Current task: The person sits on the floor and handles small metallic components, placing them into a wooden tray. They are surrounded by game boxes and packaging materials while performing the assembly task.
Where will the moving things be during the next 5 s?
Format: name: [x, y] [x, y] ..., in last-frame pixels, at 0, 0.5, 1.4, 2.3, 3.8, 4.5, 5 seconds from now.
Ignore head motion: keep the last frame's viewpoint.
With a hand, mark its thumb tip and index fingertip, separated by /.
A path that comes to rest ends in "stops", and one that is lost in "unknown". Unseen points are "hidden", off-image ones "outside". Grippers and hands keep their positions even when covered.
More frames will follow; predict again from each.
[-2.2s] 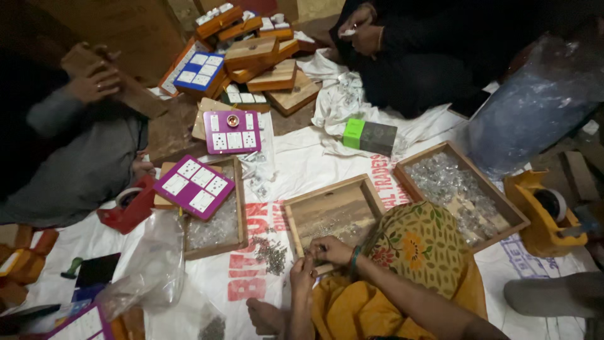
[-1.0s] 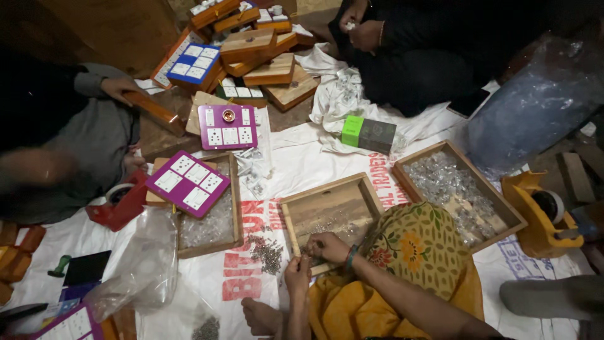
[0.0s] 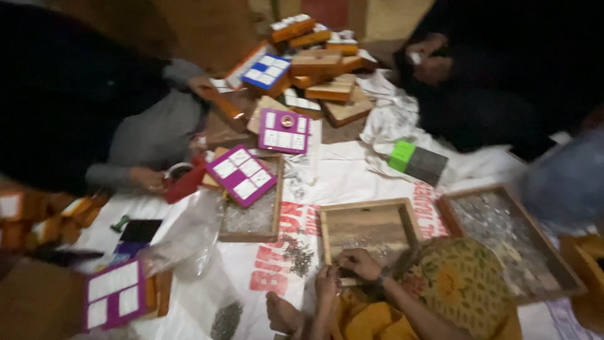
small clear plastic pouch of screws: [337, 269] [344, 266] [344, 274] [349, 269] [347, 263] stops
right hand: [337, 263]/[336, 261] [340, 261]/[337, 260] [341, 275]/[333, 267] [343, 257]/[346, 264] [347, 256]/[343, 255] [348, 256]/[346, 256] [350, 247]/[349, 245]

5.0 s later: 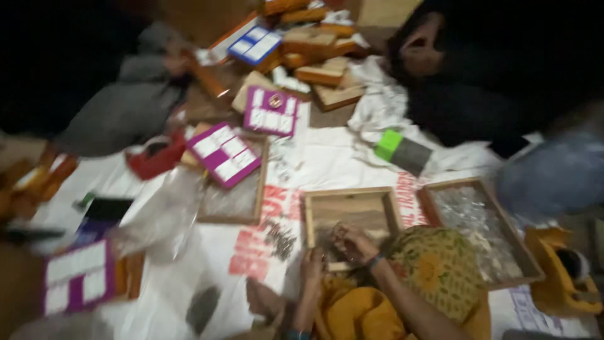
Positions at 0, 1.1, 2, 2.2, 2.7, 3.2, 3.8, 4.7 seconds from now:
small clear plastic pouch of screws: [330, 247] [322, 261] [321, 257] [322, 251] [321, 256] [327, 254] [329, 251] [325, 256]
right hand: [335, 233]/[334, 231] [324, 251]/[320, 250] [320, 249]/[319, 250] [323, 254]/[321, 248] [330, 253]/[320, 246] [327, 255]/[322, 248] [329, 243]/[327, 243] [327, 256]/[320, 251]

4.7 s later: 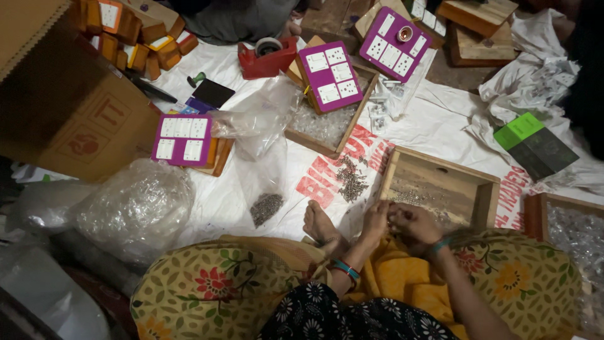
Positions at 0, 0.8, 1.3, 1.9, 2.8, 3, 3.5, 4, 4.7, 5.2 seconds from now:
left hand: [387, 201]/[395, 201] [390, 202]/[395, 209] [400, 208]/[400, 212] [395, 206]/[395, 212] [396, 200]/[397, 208] [399, 199]/[398, 206] [400, 196]/[402, 204] [392, 192]/[397, 206] [392, 194]/[396, 207] [411, 201]/[410, 204]
right hand: [394, 216]/[388, 208] [394, 211]/[392, 211] [398, 206]/[394, 210] [404, 205]/[398, 199] [396, 214]/[392, 206] [404, 203]/[399, 198] [407, 200]/[402, 201] [391, 214]/[385, 209] [390, 220]/[382, 213] [400, 205]/[400, 205]

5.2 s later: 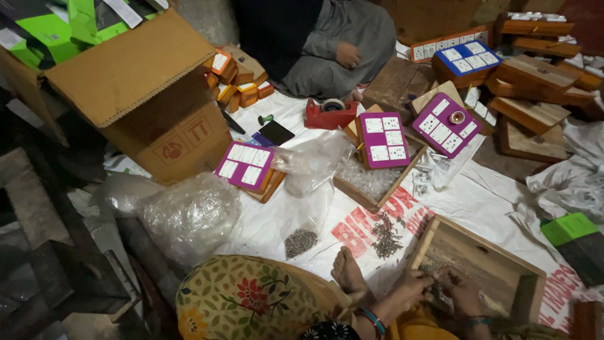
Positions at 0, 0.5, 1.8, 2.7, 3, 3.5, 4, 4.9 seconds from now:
left hand: [449, 268]/[447, 271] [444, 262]/[445, 269] [442, 268]/[440, 271] [444, 269]/[440, 271] [443, 271]/[438, 273] [433, 270]/[443, 263] [429, 258]/[425, 262] [435, 272]/[440, 277]
right hand: [434, 274]/[434, 273] [434, 272]/[431, 270] [437, 273]/[432, 272] [429, 282]/[424, 277] [434, 276]/[427, 272] [449, 265]/[441, 266] [422, 282]/[418, 280] [438, 275]/[433, 274]

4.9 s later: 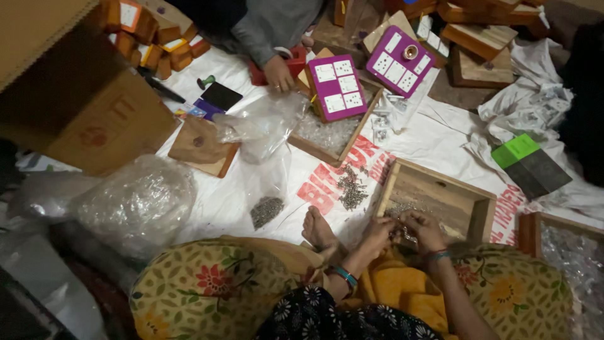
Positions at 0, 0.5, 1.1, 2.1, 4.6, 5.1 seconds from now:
small clear plastic pouch of screws: [400, 227] [395, 228] [391, 223] [386, 221] hidden hidden
left hand: [400, 215]/[405, 219] [393, 220]/[396, 218] [386, 219]/[389, 219] [388, 221]/[390, 224] unknown
right hand: [403, 216]/[399, 217] [398, 213]/[394, 210] [395, 212]/[391, 215] [396, 224]/[389, 217] [280, 119]/[275, 121] [267, 158]/[265, 160]

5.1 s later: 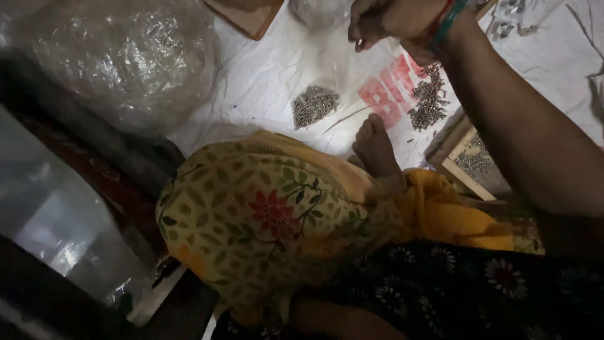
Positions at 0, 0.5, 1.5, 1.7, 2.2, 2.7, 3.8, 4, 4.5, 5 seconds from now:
small clear plastic pouch of screws: hidden hidden [461, 143] [445, 154] [448, 155] [455, 164] [482, 168] [483, 167] [476, 167] [483, 169]
right hand: [359, 31]/[353, 33] [359, 91]/[358, 86] [464, 160]/[469, 150] [452, 164]/[455, 156] [450, 163]/[453, 157] [449, 170]/[450, 153] [477, 150]/[469, 151] [476, 154]/[477, 148] [470, 158]/[473, 147] [482, 150]/[484, 142]

